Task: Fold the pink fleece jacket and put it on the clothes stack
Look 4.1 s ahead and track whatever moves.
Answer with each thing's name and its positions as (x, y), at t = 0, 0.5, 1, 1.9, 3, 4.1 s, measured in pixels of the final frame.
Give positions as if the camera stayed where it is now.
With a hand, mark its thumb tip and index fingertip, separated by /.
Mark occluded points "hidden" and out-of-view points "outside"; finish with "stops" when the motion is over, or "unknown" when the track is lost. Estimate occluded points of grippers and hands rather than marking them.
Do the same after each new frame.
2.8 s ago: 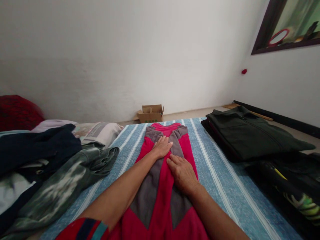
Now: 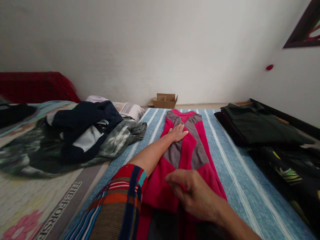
pink and gray fleece jacket: (184, 163) (184, 163) (183, 165) (180, 169) (183, 171) (179, 158)
right hand: (176, 189)/(170, 196) (177, 140)/(178, 130) (174, 145)/(179, 134) stops

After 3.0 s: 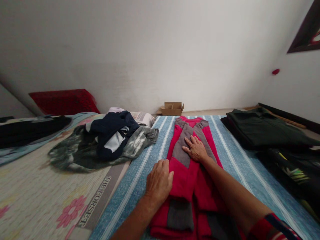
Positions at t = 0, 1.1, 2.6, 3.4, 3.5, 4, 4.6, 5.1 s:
left hand: (172, 172)/(171, 165) (194, 182)/(187, 165) (190, 185)/(184, 166) (189, 182)/(184, 165) (189, 182)/(184, 164) (190, 179)/(184, 163) (184, 172)/(184, 159) (185, 170)/(184, 157)
right hand: (183, 147)/(185, 139) (183, 147)/(186, 138) (176, 141)/(180, 134) (176, 141)/(180, 135) (176, 141)/(179, 135) (179, 153)/(181, 145) (181, 171)/(187, 164) (183, 171)/(187, 163)

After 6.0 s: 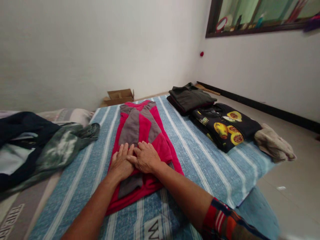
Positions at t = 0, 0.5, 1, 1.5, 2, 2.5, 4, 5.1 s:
left hand: (134, 157)/(132, 146) (133, 161)/(131, 149) (133, 163)/(132, 151) (135, 164)/(132, 152) (135, 164)/(132, 152) (136, 167)/(132, 153) (129, 203)/(130, 180) (131, 211)/(133, 178)
right hand: (126, 158)/(132, 151) (126, 161)/(131, 154) (128, 163)/(131, 156) (129, 165)/(131, 157) (129, 165)/(131, 159) (132, 171)/(132, 160) (154, 194)/(138, 187) (158, 179)/(143, 171)

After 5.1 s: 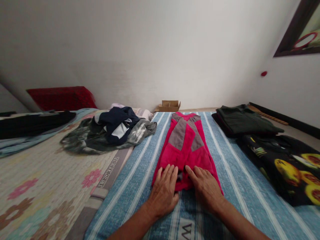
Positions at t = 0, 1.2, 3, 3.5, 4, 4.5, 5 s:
pink and gray fleece jacket: (186, 151) (189, 156) (190, 152) (187, 132) (186, 135) (187, 137) (187, 142)
left hand: (172, 194)/(178, 169) (180, 193)/(184, 187) unknown
right hand: (197, 181)/(186, 168) (222, 185)/(201, 176) (212, 162)/(210, 161) (187, 113)/(185, 114) (186, 121)/(182, 122) (185, 125)/(183, 126) (185, 125)/(184, 125)

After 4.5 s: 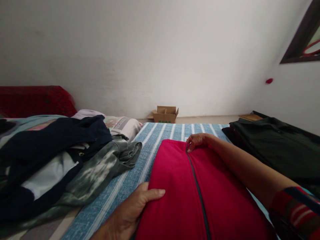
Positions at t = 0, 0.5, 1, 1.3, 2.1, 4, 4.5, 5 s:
pink and gray fleece jacket: (197, 191) (195, 192) (198, 195) (198, 195) (198, 195) hidden outside outside
left hand: (163, 189)/(163, 180) (211, 201)/(197, 178) (209, 204)/(195, 178) (209, 202)/(195, 178) (202, 186)/(191, 170) unknown
right hand: (189, 153)/(185, 152) (188, 151)/(186, 150) (179, 153)/(179, 148) (179, 161)/(177, 154) outside/(204, 206) unknown

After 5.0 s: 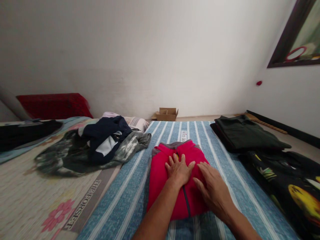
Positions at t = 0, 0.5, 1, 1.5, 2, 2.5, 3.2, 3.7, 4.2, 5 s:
pink and gray fleece jacket: (182, 179) (182, 179) (183, 179) (183, 179) (184, 173) (182, 173) (185, 180) (185, 182) (182, 180) (173, 174)
left hand: (193, 162)/(182, 155) (191, 160)/(183, 153) (195, 148)/(195, 147) (193, 149)/(192, 146) (197, 142)/(197, 144) (194, 141)/(195, 140) (205, 165)/(198, 156) (198, 176)/(192, 164) (152, 158)/(153, 161) (155, 156)/(155, 157)
right hand: (195, 184)/(194, 171) (197, 177)/(197, 167) unknown

